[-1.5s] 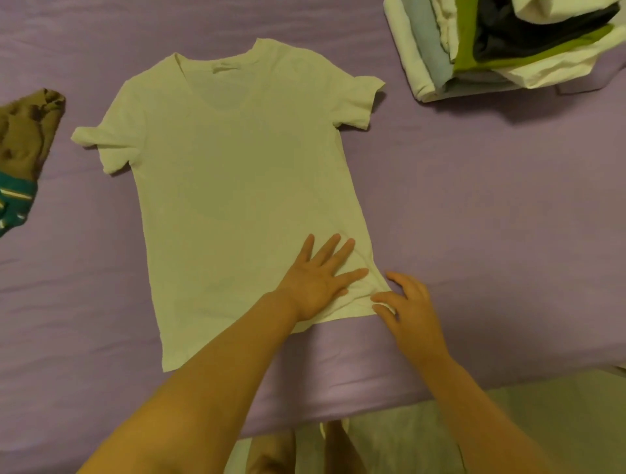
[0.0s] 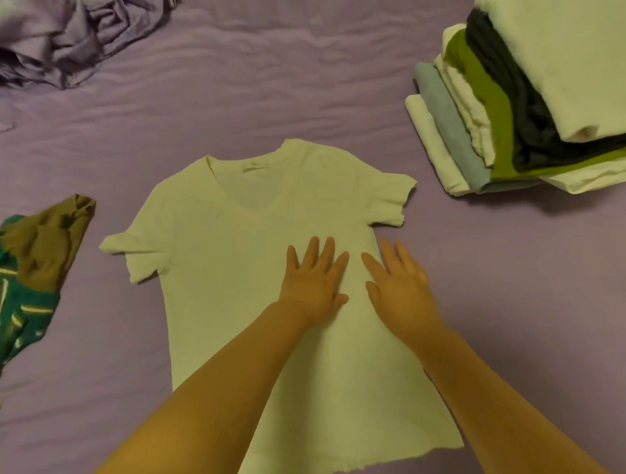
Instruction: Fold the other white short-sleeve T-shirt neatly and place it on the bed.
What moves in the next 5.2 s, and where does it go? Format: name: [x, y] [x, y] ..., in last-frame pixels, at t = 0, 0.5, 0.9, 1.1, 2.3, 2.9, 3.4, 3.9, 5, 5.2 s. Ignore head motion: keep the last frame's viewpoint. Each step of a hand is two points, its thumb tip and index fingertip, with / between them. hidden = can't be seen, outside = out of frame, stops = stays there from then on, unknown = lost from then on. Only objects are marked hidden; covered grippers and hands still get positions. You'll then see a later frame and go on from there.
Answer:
white short-sleeve T-shirt: [289, 308] [289, 308] [266, 284] [262, 280] [275, 259] [246, 257] [265, 260] [280, 294] [291, 326] [291, 329]
left hand: [348, 289]/[345, 246] [354, 218]/[345, 181] [369, 202]/[340, 145] [370, 200]/[340, 141] [187, 231]/[161, 205] [127, 225]/[120, 230] [204, 230]/[197, 206] [259, 340]/[256, 318] outside [282, 466]/[285, 453]
right hand: [371, 283]/[369, 255] [378, 195]/[379, 177] [402, 167]/[407, 157] [383, 183]/[393, 153] [213, 241]/[224, 218] [160, 242]/[188, 226] [238, 268]/[249, 244] [263, 330]/[275, 299] outside outside/[372, 470]

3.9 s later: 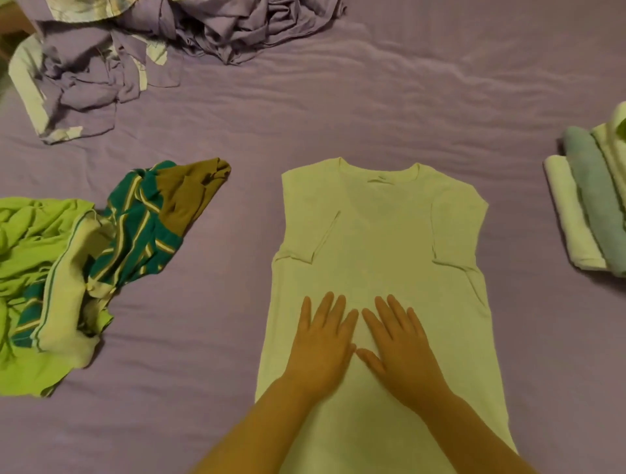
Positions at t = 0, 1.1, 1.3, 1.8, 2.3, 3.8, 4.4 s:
white short-sleeve T-shirt: [381, 308] [391, 342] [391, 345] [389, 315] [381, 255] [384, 232] [379, 236]
left hand: [350, 344]/[344, 321] outside [345, 473]/[347, 461] [372, 377]/[348, 360] [315, 234]/[326, 233] [291, 165]/[280, 162] [411, 245]/[396, 221]
right hand: [361, 337]/[371, 310] outside outside [409, 368]/[423, 361] [439, 241]/[432, 239] [475, 180]/[479, 187] [455, 221]/[481, 195]

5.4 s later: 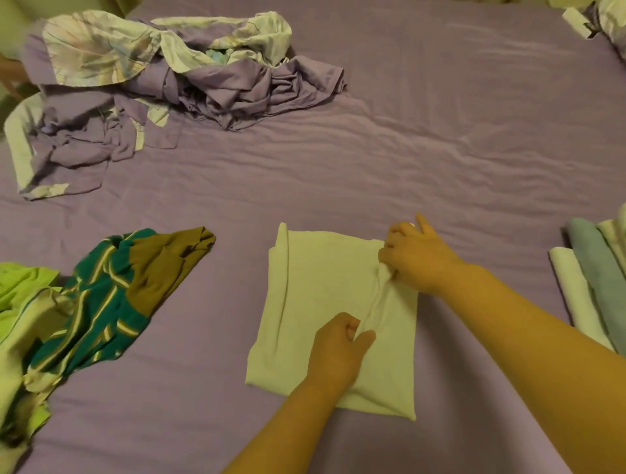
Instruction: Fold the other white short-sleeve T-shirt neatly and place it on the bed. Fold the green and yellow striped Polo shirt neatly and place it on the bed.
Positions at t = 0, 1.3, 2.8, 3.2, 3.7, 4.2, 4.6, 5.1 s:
white short-sleeve T-shirt: [337, 321] [331, 322] outside outside outside stops
left hand: [369, 328]/[359, 334] [304, 274]/[306, 275] outside outside outside unknown
right hand: [393, 262]/[382, 255] [357, 293]/[361, 281] outside outside outside unknown

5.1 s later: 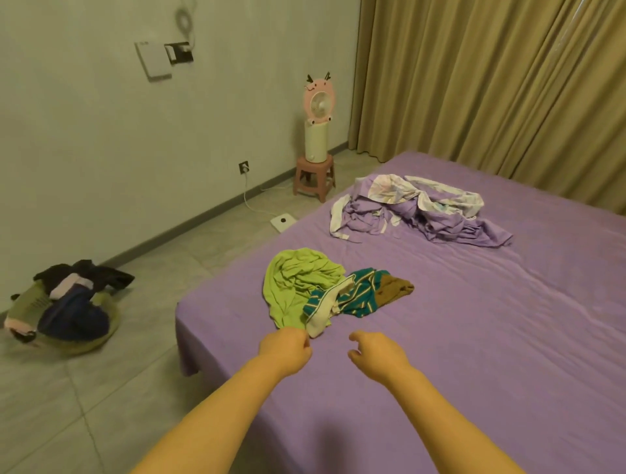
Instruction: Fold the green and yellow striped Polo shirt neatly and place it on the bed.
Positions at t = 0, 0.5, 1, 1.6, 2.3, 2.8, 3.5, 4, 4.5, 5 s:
green and yellow striped polo shirt: [356, 293] [356, 293] [363, 309] [365, 290] [389, 263] [435, 285] [488, 396] outside [463, 472] [458, 431]
left hand: [308, 342]/[305, 343] [310, 310]/[310, 314] [316, 304]/[319, 294] [346, 263]/[352, 243] [430, 164]/[434, 158] [462, 173]/[459, 164] [515, 270]/[490, 273] [504, 369]/[476, 356] [465, 394]/[459, 388] [458, 317]/[453, 313]
right hand: [351, 345]/[350, 330] [348, 311]/[350, 308] [331, 299]/[333, 298] [359, 248]/[363, 242] [440, 209]/[443, 197] [548, 252]/[533, 248] outside outside [588, 414]/[588, 431] [560, 350]/[558, 360]

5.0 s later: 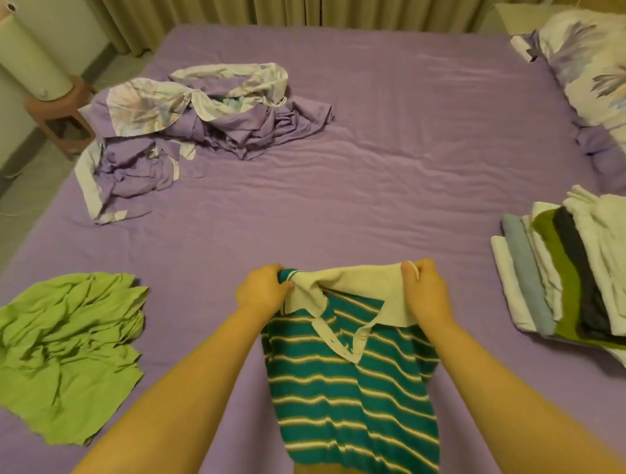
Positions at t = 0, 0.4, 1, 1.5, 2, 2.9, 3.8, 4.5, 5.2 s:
green and yellow striped polo shirt: [352, 376] [350, 368] [364, 360] [363, 361] [365, 356] [365, 357] [361, 369] stops
left hand: [288, 278]/[284, 271] [348, 292]/[350, 290] [393, 266]/[387, 276] [405, 285]/[390, 296] [392, 276]/[390, 286] [332, 254]/[325, 251] [363, 336]/[367, 331] [366, 331]/[367, 323] [364, 328]/[364, 321]
right hand: [408, 262]/[410, 273] [398, 306]/[400, 301] [417, 317]/[428, 296] [438, 316]/[439, 300] [409, 299]/[405, 296] [402, 274]/[402, 265] [362, 338]/[359, 342] [371, 334]/[361, 332] [369, 334]/[361, 329]

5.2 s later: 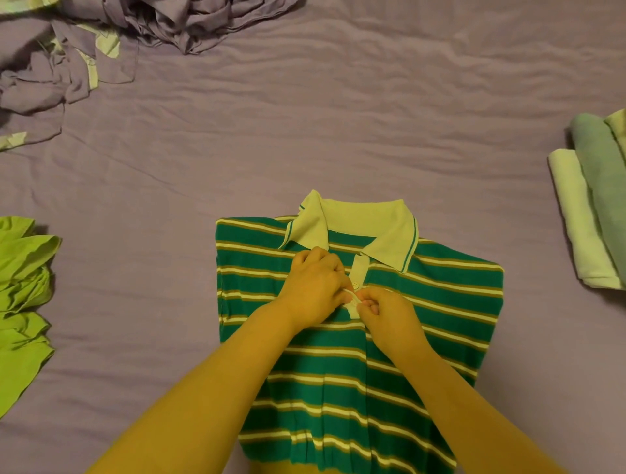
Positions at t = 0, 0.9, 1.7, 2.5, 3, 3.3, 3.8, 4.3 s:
left hand: [356, 287]/[357, 278] [349, 293]/[343, 303] [353, 300]/[350, 298] [346, 276]/[352, 265] [346, 270]/[345, 269] [349, 271]/[350, 270] [354, 268]/[351, 262] [340, 276]/[348, 266]
right hand: [363, 296]/[353, 288] [362, 298]/[353, 294] [362, 295]/[353, 287] [358, 274]/[352, 266] [354, 274]/[346, 271] [358, 270]/[350, 273] [354, 273]/[347, 271] [358, 272]/[349, 266]

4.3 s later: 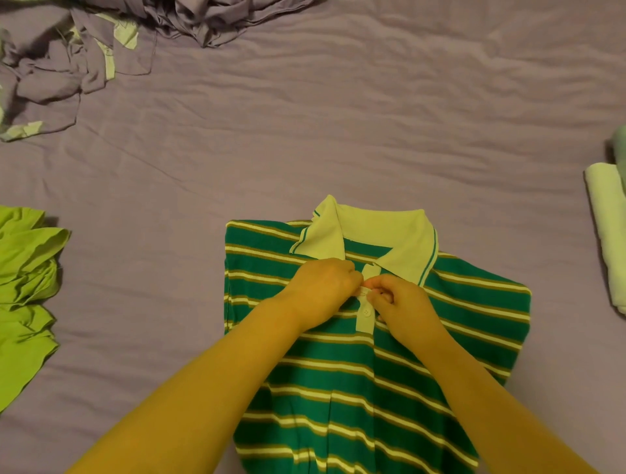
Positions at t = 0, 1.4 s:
left hand: [352, 288]/[361, 277] [281, 227]/[291, 216]
right hand: [372, 285]/[362, 277] [319, 218]/[336, 218]

